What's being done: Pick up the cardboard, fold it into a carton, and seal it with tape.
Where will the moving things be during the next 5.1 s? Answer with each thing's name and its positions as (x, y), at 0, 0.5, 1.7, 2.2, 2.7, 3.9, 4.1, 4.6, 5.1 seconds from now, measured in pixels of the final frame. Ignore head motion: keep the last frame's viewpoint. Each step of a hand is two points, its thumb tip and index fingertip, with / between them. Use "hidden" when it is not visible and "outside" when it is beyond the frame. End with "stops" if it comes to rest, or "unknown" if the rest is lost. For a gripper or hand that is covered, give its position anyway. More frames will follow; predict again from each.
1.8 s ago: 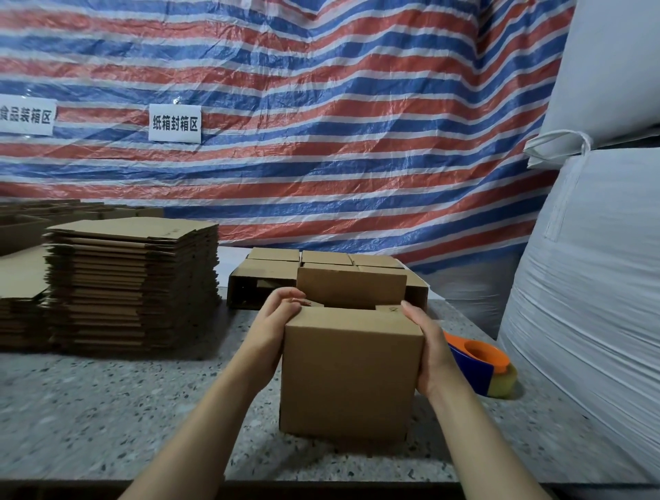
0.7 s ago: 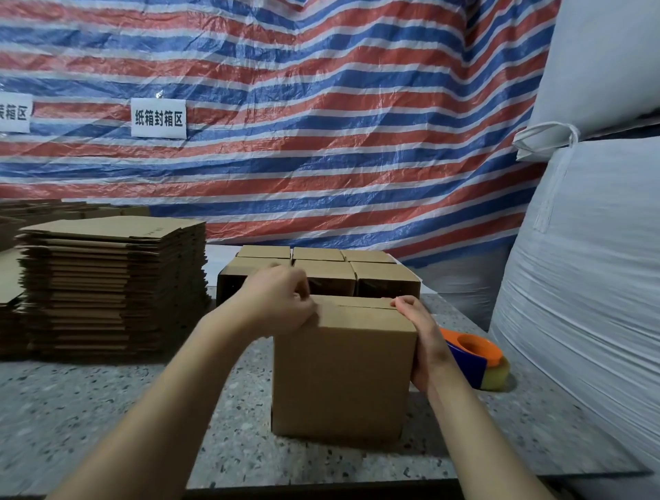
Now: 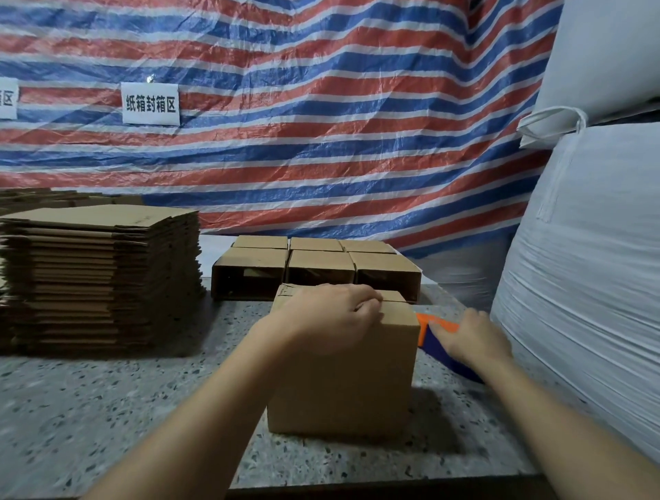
orange and blue tape dispenser: (452, 348) (451, 314) (367, 252) (399, 259) (380, 261) (364, 264) (363, 264) (366, 261) (438, 280)
left hand: (381, 296)/(386, 294) (378, 301)/(384, 290) (308, 243)/(321, 251) (289, 251)/(299, 252) (274, 274)/(274, 295) (258, 287)/(259, 272) (297, 301)/(283, 271) (300, 303)/(296, 276) (307, 294)/(297, 301)
right hand: (429, 318)/(463, 321) (434, 304)/(456, 326) (348, 213)/(356, 241) (368, 223)/(383, 246) (340, 234)/(362, 252) (325, 243)/(350, 257) (326, 243)/(349, 256) (334, 241)/(364, 259) (396, 263)/(421, 280)

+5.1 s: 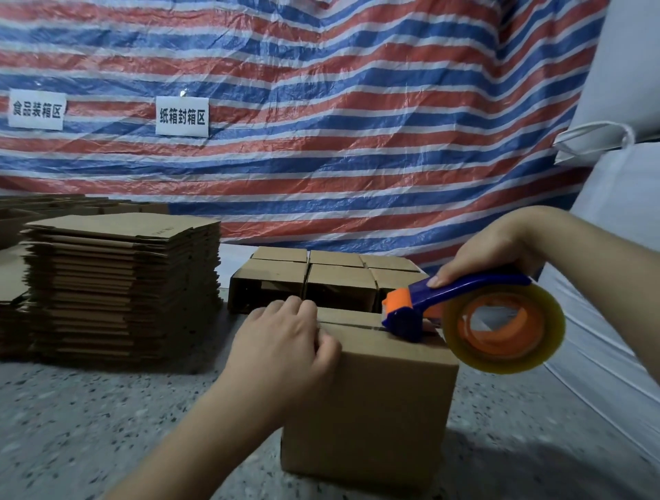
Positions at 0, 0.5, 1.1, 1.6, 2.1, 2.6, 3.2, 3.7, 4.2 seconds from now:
orange and blue tape dispenser: (483, 318) (520, 314) (533, 348) (559, 370) (479, 372) (494, 382) stops
left hand: (329, 321)/(318, 326) (408, 363)/(374, 321) (472, 379)/(430, 317) (470, 378)/(443, 327) (468, 375)/(442, 328) (467, 373)/(440, 331) (467, 371)/(442, 325) (463, 356)/(429, 307) (361, 286)/(353, 255)
right hand: (428, 290)/(453, 308) (469, 280)/(490, 303) (493, 314)/(513, 336) (513, 342)/(543, 358) (454, 368)/(485, 371) (476, 317)/(460, 348) (430, 359)/(412, 358) outside/(656, 292) (462, 348)/(453, 315)

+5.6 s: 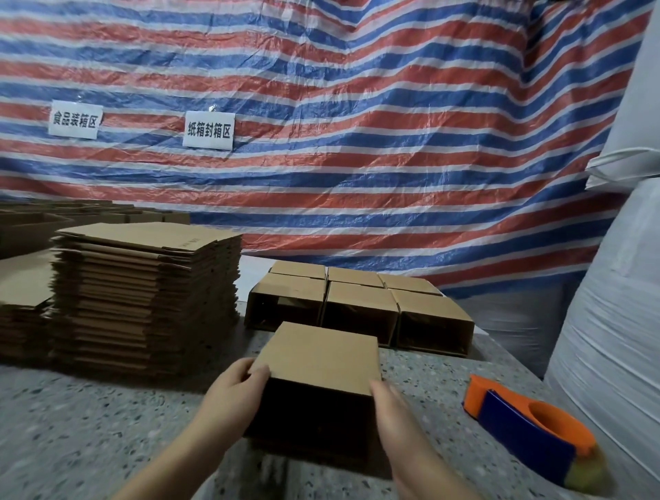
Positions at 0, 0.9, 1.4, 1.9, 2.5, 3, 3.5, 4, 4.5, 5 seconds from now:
brown cardboard carton: (315, 390) (280, 317) (278, 316) (271, 316) stops
brown cardboard carton: (150, 235) (150, 235) (150, 235) (150, 235) (149, 233) (146, 221) (298, 164) (382, 269) (389, 381) (389, 385)
left hand: (263, 361)/(270, 362) (233, 315)/(233, 314) (233, 311)/(225, 308) (251, 230)/(239, 201) (203, 264)/(200, 262) (223, 232)/(206, 232) (287, 116)/(274, 120) (315, 161)/(318, 190) (342, 283)/(326, 299) (343, 291)/(345, 304)
right hand: (368, 378)/(354, 379) (313, 317)/(310, 319) (312, 314)/(315, 317) (335, 290)/(335, 298) (325, 260)/(330, 265) (326, 249)/(327, 264) (398, 168)/(403, 186) (471, 188)/(456, 217) (473, 305)/(457, 326) (473, 307)/(457, 322)

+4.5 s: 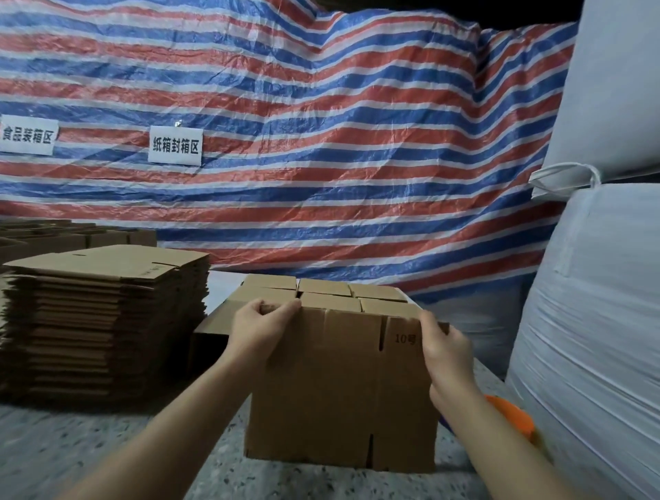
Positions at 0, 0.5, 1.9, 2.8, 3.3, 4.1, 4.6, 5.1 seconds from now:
brown cardboard carton: (343, 387) (341, 389) (356, 403) (356, 405) (352, 409) (353, 414) stops
left hand: (303, 297)/(289, 313) (304, 305)/(307, 316) (305, 334)/(308, 331) (281, 320)/(318, 335) (306, 330)/(317, 340) (305, 341)/(296, 300) (304, 335)/(315, 344) (386, 376)/(378, 340)
right hand: (423, 311)/(411, 331) (423, 313)/(412, 328) (427, 335)/(394, 353) (410, 346)/(397, 373) (412, 342)/(387, 360) (408, 345)/(393, 327) (403, 345)/(398, 356) (405, 342)/(393, 350)

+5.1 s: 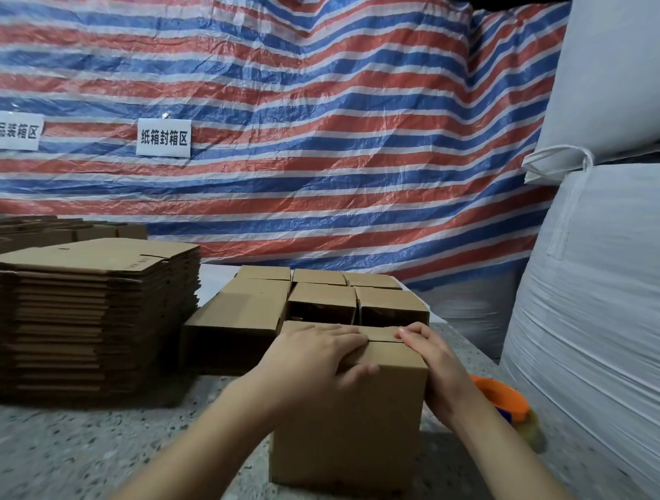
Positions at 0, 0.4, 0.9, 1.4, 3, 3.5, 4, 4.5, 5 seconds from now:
orange and blue tape dispenser: (501, 407) (471, 403) (462, 354) (395, 289) (376, 297) (407, 301) (400, 307) (396, 308) (394, 308)
left hand: (380, 362)/(371, 327) (376, 359)/(373, 324) (374, 361)/(369, 326) (354, 323)/(362, 329) (301, 285)/(310, 293) (283, 306)/(289, 305) (282, 302)/(271, 323) (275, 327)/(267, 346) (280, 327)/(286, 361)
right hand: (399, 328)/(387, 336) (438, 372)/(470, 376) (442, 339)/(463, 364) (385, 240)/(388, 281) (356, 252)/(363, 283) (371, 273)/(387, 295) (353, 279)/(378, 295) (348, 280)/(373, 295) (346, 281)/(368, 296)

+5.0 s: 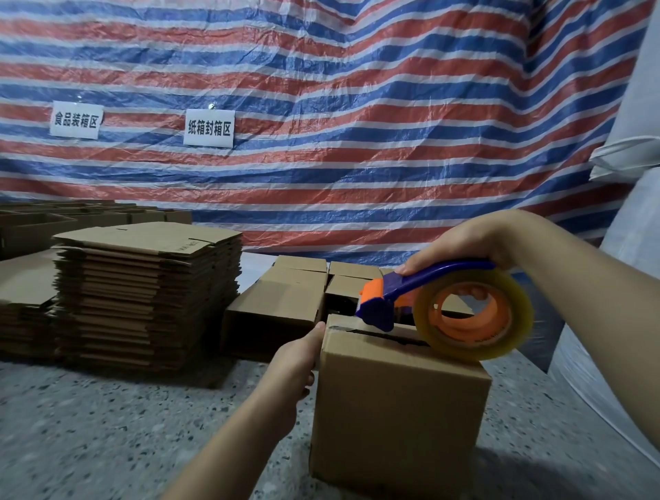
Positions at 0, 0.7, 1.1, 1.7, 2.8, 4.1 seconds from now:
orange and blue tape dispenser: (454, 308) (454, 308) (455, 308) (517, 336) (562, 351) (528, 399)
left hand: (323, 319)/(327, 354) (342, 325)/(340, 313) (352, 333)/(351, 308) (354, 332)/(356, 312) (437, 379)/(415, 314) (483, 388)/(471, 335)
right hand: (399, 275)/(419, 294) (400, 274)/(422, 292) (399, 275)/(420, 289) (455, 304)/(486, 323) (503, 314)/(527, 336) (488, 389)/(532, 392)

